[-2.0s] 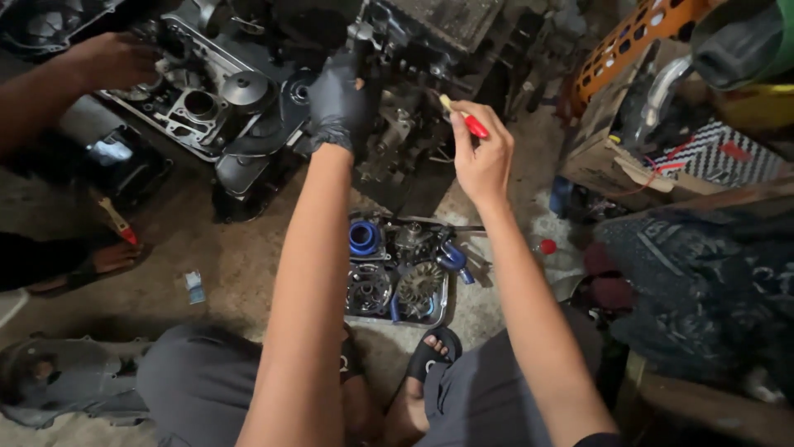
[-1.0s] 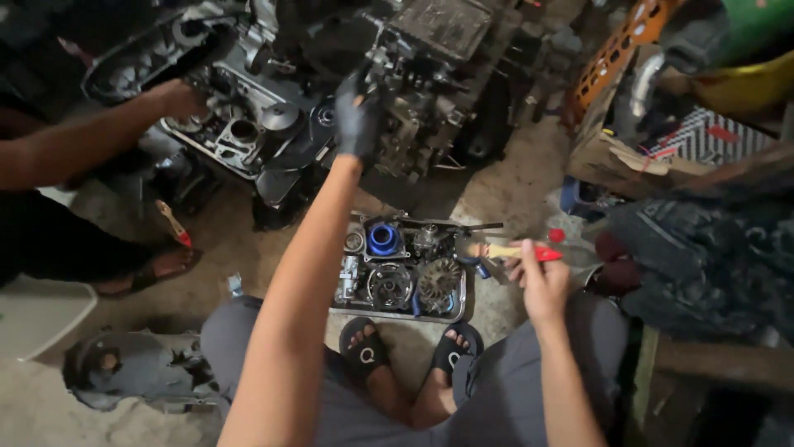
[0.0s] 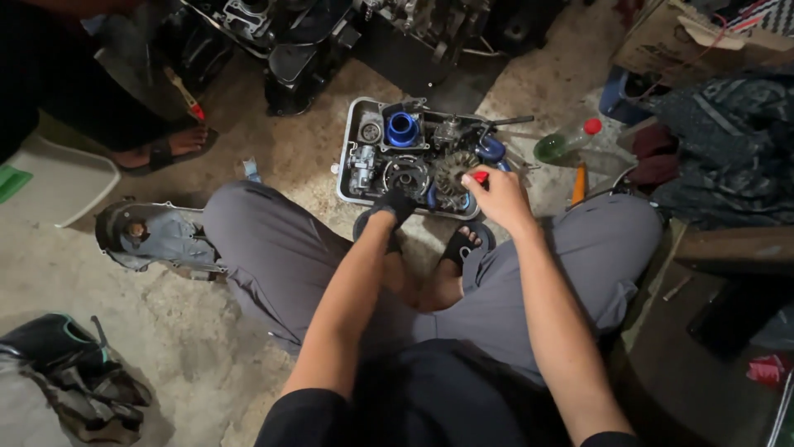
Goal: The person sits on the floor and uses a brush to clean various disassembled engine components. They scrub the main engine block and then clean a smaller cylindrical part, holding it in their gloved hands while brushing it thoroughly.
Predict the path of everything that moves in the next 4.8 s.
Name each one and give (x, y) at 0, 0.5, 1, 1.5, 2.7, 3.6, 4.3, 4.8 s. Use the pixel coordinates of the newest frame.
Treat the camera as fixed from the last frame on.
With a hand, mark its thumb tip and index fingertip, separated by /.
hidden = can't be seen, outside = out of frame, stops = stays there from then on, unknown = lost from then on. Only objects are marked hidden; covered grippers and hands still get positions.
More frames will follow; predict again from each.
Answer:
wooden paintbrush with red handle tip: (469, 183) (526, 151) (554, 165) (542, 158) (510, 158) (496, 155) stops
silver metal carburetor: (362, 168) (362, 168) (362, 168) (362, 168) (352, 161) (351, 150) stops
left hand: (403, 191)/(398, 187) (430, 190)/(421, 190) (445, 171)/(441, 173) (415, 157)/(414, 168) (375, 175)/(354, 178) (375, 157)/(354, 165) (360, 174)/(353, 163) (358, 172)/(344, 154)
right hand: (467, 179)/(466, 179) (545, 146)/(533, 150) (574, 161)/(563, 164) (562, 153)/(551, 155) (530, 150)/(517, 151) (514, 150)/(503, 151) stops

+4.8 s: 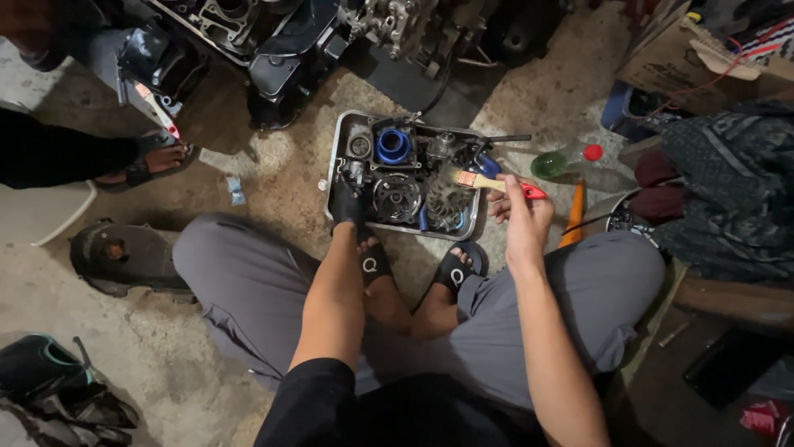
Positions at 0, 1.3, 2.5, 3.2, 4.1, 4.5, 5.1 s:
wooden paintbrush with red handle tip: (494, 184) (485, 172) (466, 211) (476, 209) (475, 217) (524, 188) (464, 220)
silver metal carburetor: (351, 175) (353, 174) (405, 155) (409, 158) (407, 178) stops
left hand: (356, 189)/(341, 171) (365, 173)/(355, 170) (405, 165)/(405, 186) (396, 164)/(404, 163) (377, 167)/(406, 160) (380, 171)/(410, 161) (428, 189)/(421, 160)
right hand: (510, 178)/(499, 178) (505, 166)/(492, 167) (479, 193)/(462, 199) (492, 194)/(475, 207) (499, 205)/(473, 211) (545, 197)/(532, 181) (484, 214)/(464, 216)

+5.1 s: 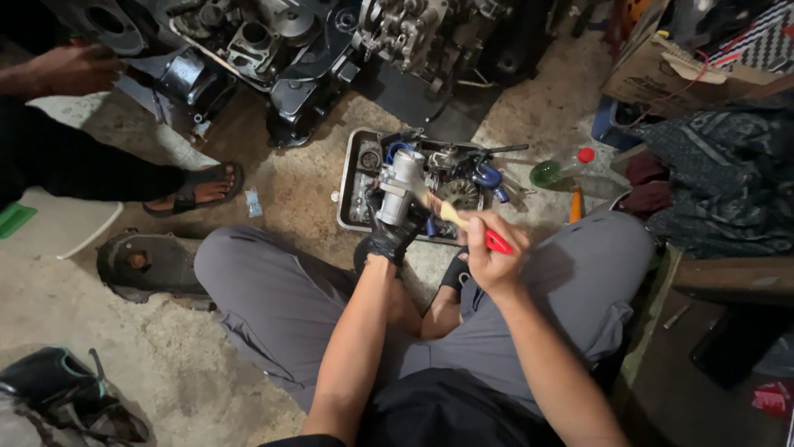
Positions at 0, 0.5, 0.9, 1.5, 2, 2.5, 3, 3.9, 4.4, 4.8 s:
wooden paintbrush with red handle tip: (460, 221) (473, 208) (481, 231) (496, 222) (524, 190) (527, 187) (497, 199) (512, 208) (500, 231) (497, 229)
silver metal carburetor: (402, 186) (409, 180) (408, 182) (420, 179) (442, 182) (448, 184) (449, 187) (457, 182) stops
left hand: (425, 201)/(418, 173) (426, 189)/(418, 172) (411, 177)/(418, 171) (397, 181)/(407, 179) (432, 188)/(429, 174) (437, 188)/(432, 177) (442, 177)/(433, 173) (455, 200)/(444, 170) (448, 187)/(441, 177) (457, 210)/(437, 159)
right hand: (479, 214)/(460, 217) (492, 209)/(479, 208) (503, 206)/(480, 223) (529, 200)/(499, 214) (563, 174)/(531, 185) (561, 174)/(536, 182) (479, 188)/(473, 186) (478, 192)/(483, 190) (471, 199)/(475, 200) (490, 181)/(483, 181)

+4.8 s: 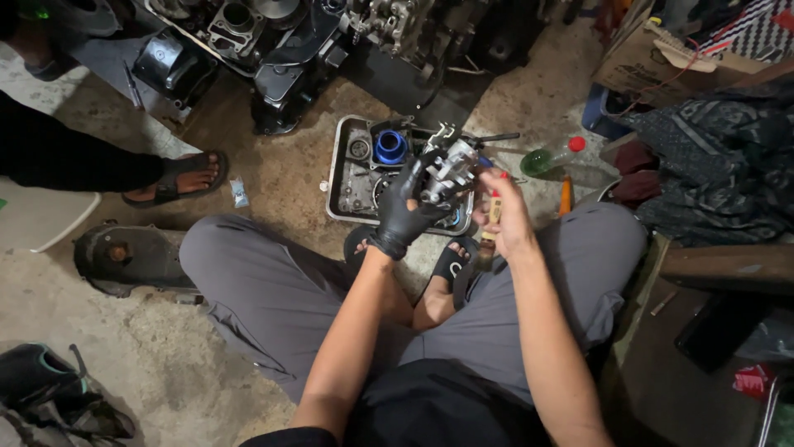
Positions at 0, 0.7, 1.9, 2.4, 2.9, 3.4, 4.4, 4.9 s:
wooden paintbrush with red handle tip: (493, 221) (495, 213) (504, 204) (479, 203) (500, 201) (491, 193) (496, 188) (493, 185)
silver metal carburetor: (452, 171) (482, 174) (492, 165) (462, 168) (429, 166) (437, 170) (441, 181) (439, 183)
left hand: (453, 202)/(434, 150) (464, 232)/(463, 168) (464, 178)/(456, 183) (444, 167)/(456, 189) (421, 159)/(435, 176) (410, 160)/(422, 170) (412, 162)/(430, 170) (415, 164)/(432, 174)
right hand: (486, 173)/(480, 174) (525, 169)/(496, 172) (487, 168)/(515, 148) (433, 199)/(472, 143) (473, 177)/(474, 164) (462, 173)/(463, 168) (465, 185)/(466, 179) (463, 187)/(464, 180)

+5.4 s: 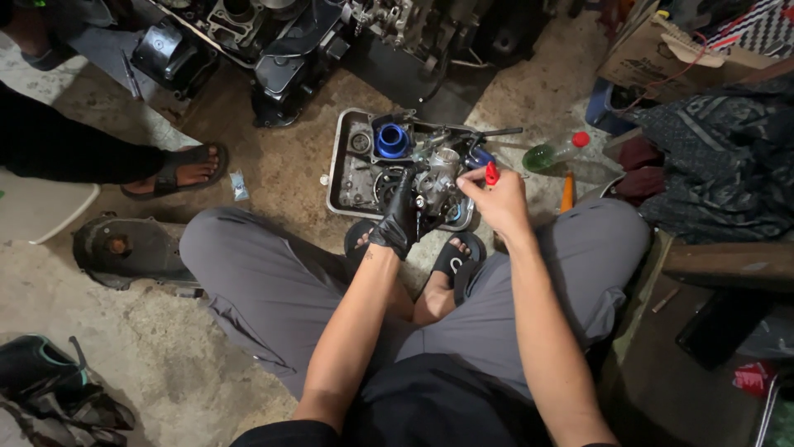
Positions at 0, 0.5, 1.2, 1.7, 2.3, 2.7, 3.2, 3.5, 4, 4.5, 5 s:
wooden paintbrush with red handle tip: (491, 181) (488, 182) (483, 184) (490, 204) (489, 209) (487, 213) (488, 206) (480, 204) (497, 195) (499, 172) (509, 179)
silver metal carburetor: (439, 180) (438, 179) (431, 167) (425, 179) (427, 180) (433, 182) (427, 174) (430, 172) (434, 162) (449, 164) (466, 163)
left hand: (417, 162)/(433, 173) (415, 165)/(432, 176) (399, 162)/(416, 167) (404, 171)/(409, 169) (400, 171)/(406, 169) (402, 170)/(409, 168) (401, 170)/(408, 168) (402, 172)/(409, 169) (404, 160)/(421, 161) (426, 161)/(435, 176) (439, 170)/(437, 196)
right hand: (463, 184)/(465, 177) (460, 185)/(461, 178) (457, 176)/(456, 170) (453, 179)/(454, 178) (455, 180)/(454, 183) (457, 179)/(460, 181) (457, 179)/(456, 180) (457, 176)/(454, 176) (474, 168)/(468, 161) (471, 147)/(469, 143) (496, 141)/(492, 155)

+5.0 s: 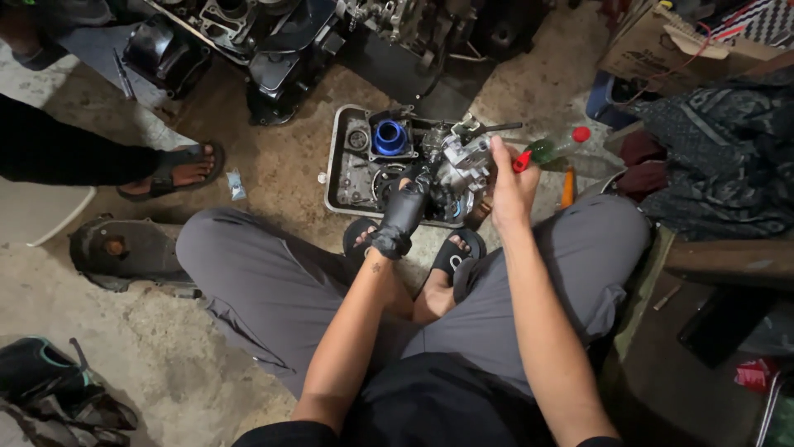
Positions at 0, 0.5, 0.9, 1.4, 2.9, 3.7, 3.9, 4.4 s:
wooden paintbrush with red handle tip: (509, 178) (489, 198) (480, 192) (513, 181) (439, 202) (462, 190) (482, 170) (481, 180)
silver metal carburetor: (465, 161) (461, 172) (436, 182) (416, 175) (403, 171) (409, 176) (415, 174) (428, 173)
left hand: (439, 169)/(437, 195) (423, 159)/(432, 173) (421, 158)/(440, 164) (399, 155)/(418, 153) (370, 170)/(393, 157) (390, 169)/(397, 167) (433, 170)/(414, 171) (447, 189)/(414, 153)
right hand: (496, 139)/(492, 154) (501, 140)/(490, 161) (470, 151)/(467, 167) (543, 161)/(506, 161) (440, 192)/(435, 192) (475, 179)/(460, 186) (498, 166)/(480, 167) (491, 168)/(480, 178)

